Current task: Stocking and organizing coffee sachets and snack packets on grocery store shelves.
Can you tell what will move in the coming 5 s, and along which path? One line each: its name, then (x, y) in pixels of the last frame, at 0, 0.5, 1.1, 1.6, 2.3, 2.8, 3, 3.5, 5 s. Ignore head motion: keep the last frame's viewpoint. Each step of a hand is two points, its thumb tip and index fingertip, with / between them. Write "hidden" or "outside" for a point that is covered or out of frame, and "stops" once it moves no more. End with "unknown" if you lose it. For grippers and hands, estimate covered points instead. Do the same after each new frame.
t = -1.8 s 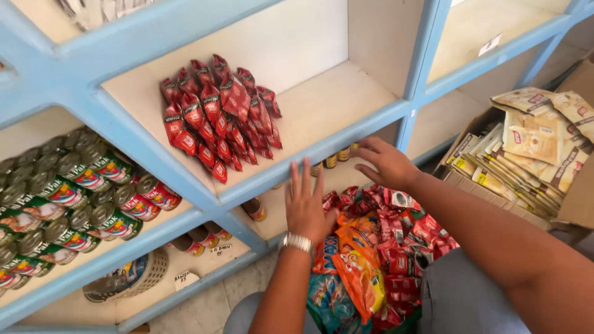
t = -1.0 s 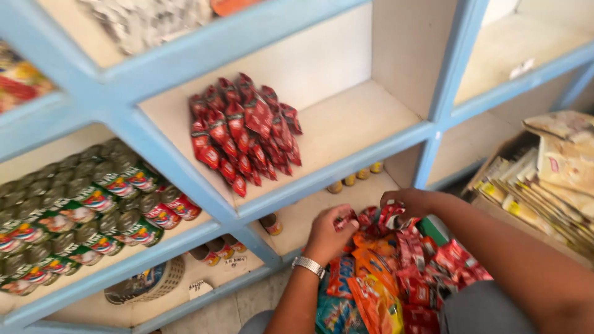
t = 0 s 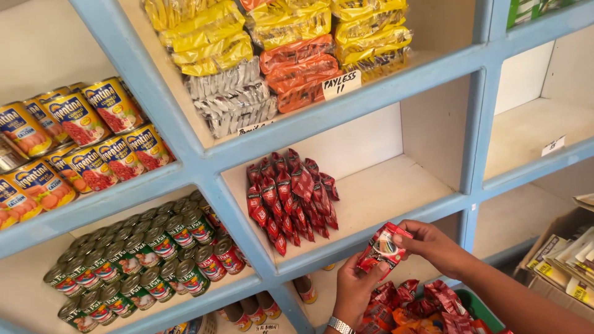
red coffee sachet: (384, 250) (390, 244) (379, 231) (351, 208) (343, 206) (350, 205) (347, 208) (343, 206) (338, 204)
left hand: (384, 262)/(378, 251) (369, 253)/(376, 253) (369, 251)/(373, 255) (356, 235)/(349, 219) (365, 246)/(358, 217) (366, 254)/(356, 220) (365, 256)/(355, 222) (366, 257)/(354, 222) (368, 257)/(358, 229)
right hand: (394, 238)/(389, 242) (401, 223)/(393, 234) (402, 220)/(411, 227) (375, 236)/(371, 214) (361, 213)/(356, 207) (362, 214)/(360, 196) (355, 210)/(363, 195) (354, 215)/(354, 195) (347, 219)/(350, 205)

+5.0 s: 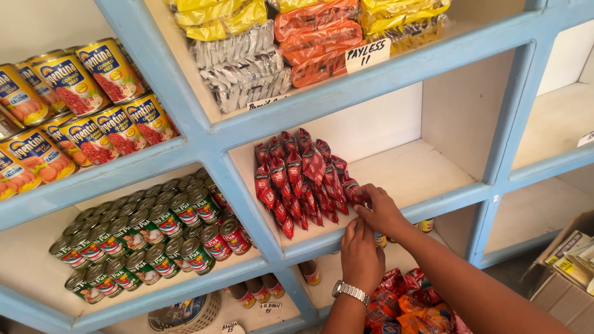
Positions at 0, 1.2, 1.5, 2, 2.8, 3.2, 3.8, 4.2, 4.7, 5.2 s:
red coffee sachet: (353, 191) (367, 198) stops
red coffee sachet: hidden hidden hidden (433, 313) (394, 243) (398, 240) (394, 240) (394, 240) (401, 230) (402, 230)
left hand: (377, 247)/(368, 217) (395, 283)/(401, 267) (422, 324)/(422, 314) (450, 333)/(436, 314) (387, 241)/(385, 236) (374, 236)/(380, 236) (368, 232)/(382, 240) (364, 233)/(371, 244) (375, 231)/(385, 230) (382, 236)/(378, 239)
right hand: (357, 206)/(360, 192) (450, 326)/(445, 316) outside (438, 311)/(436, 304) (403, 233)/(405, 237) (410, 214)/(408, 230) (407, 215)/(406, 230) (407, 212)/(402, 239) (420, 202)/(411, 223) (424, 201)/(417, 224)

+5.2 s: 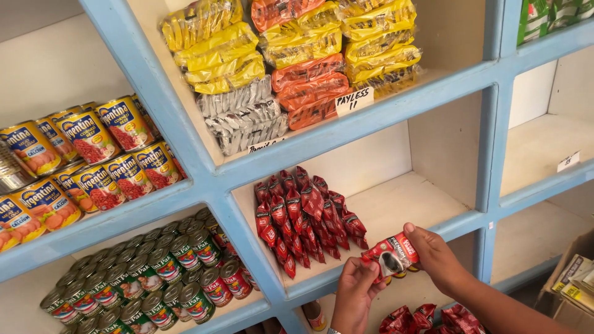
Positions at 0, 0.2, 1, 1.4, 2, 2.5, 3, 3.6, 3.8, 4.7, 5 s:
red coffee sachet: (392, 256) (396, 261) (369, 242) (367, 226) (346, 203) (335, 206) (334, 204) (335, 204) (335, 204) (334, 199) (334, 199)
left hand: (373, 263)/(370, 267) (384, 270)/(379, 271) (385, 268)/(376, 269) (388, 262)/(371, 238) (381, 254)/(358, 219) (375, 256)/(352, 222) (369, 244)/(350, 216) (370, 245)/(348, 219) (370, 246)/(347, 220) (380, 262)/(378, 251) (389, 273)/(389, 262)
right hand: (408, 226)/(405, 249) (409, 228)/(408, 247) (380, 253)/(379, 236) (376, 250)/(379, 226) (364, 217)/(368, 203) (353, 218)/(356, 205) (353, 216)/(354, 207) (357, 214)/(358, 205) (359, 213)/(360, 205) (383, 214)/(380, 212) (441, 300)/(440, 297)

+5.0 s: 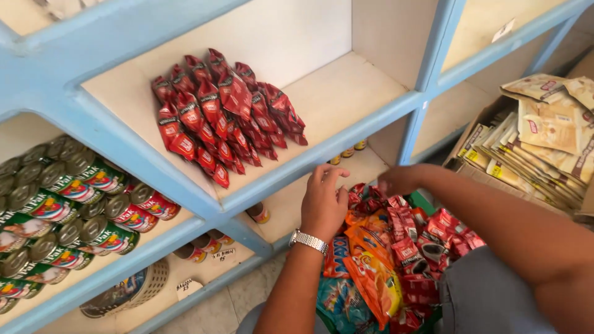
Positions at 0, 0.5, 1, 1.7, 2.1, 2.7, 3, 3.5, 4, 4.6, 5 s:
red coffee sachet: hidden hidden hidden hidden hidden (320, 191) (323, 176) (311, 173) (312, 174) (313, 178) (310, 174)
left hand: (344, 188)/(345, 176) (344, 192)/(346, 184) (345, 199)/(345, 189) (320, 251)/(318, 224) (327, 246)/(320, 231) (307, 194)/(312, 180) (312, 170)/(311, 162) (279, 164)/(293, 160) (283, 173)/(295, 161) (302, 174)/(303, 165) (288, 167)/(296, 160)
right hand: (386, 199)/(384, 197) (407, 233)/(399, 216) (391, 245)/(388, 232) (368, 234)/(359, 227) (368, 240)/(357, 231) (334, 207)/(325, 193) (331, 187)/(323, 172) (327, 182)/(325, 179) (329, 179)/(332, 182) (328, 175)/(320, 168) (330, 171)/(327, 177)

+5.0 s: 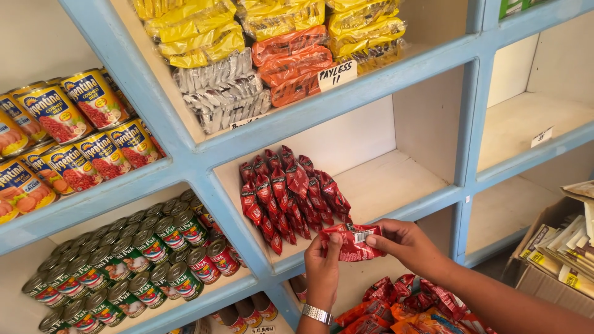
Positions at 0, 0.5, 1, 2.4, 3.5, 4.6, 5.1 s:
red coffee sachet: (353, 241) (358, 237) (362, 240) (358, 219) (362, 222) (368, 219) (361, 229)
left hand: (336, 233)/(342, 228) (354, 241)/(350, 232) (366, 242)/(354, 232) (351, 234)/(331, 212) (352, 236)/(348, 231) (345, 233)/(341, 224) (337, 232)/(331, 219)
right hand: (370, 240)/(368, 245) (370, 243)/(362, 222) (369, 242)/(365, 231) (383, 221)/(383, 210) (381, 222)/(383, 218) (380, 230)/(382, 221) (384, 223)/(378, 219)

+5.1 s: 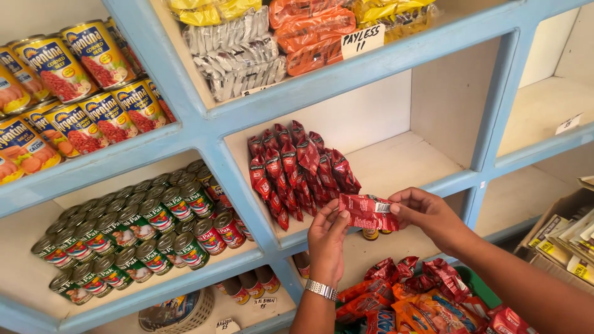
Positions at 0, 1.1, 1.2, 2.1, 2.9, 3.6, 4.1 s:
red coffee sachet: (369, 212) (401, 174) (398, 166) (383, 172) (368, 173) (365, 169) (351, 168)
left hand: (345, 214)/(338, 201) (381, 239)/(376, 217) (381, 241)/(380, 225) (413, 198)/(397, 173) (425, 205)/(406, 185) (423, 206)/(397, 174) (382, 189)/(373, 177)
right hand: (394, 207)/(388, 204) (424, 166)/(430, 168) (421, 160)/(427, 161) (401, 174)/(407, 172) (390, 176)/(384, 173) (383, 173)/(377, 175) (390, 172)/(387, 164)

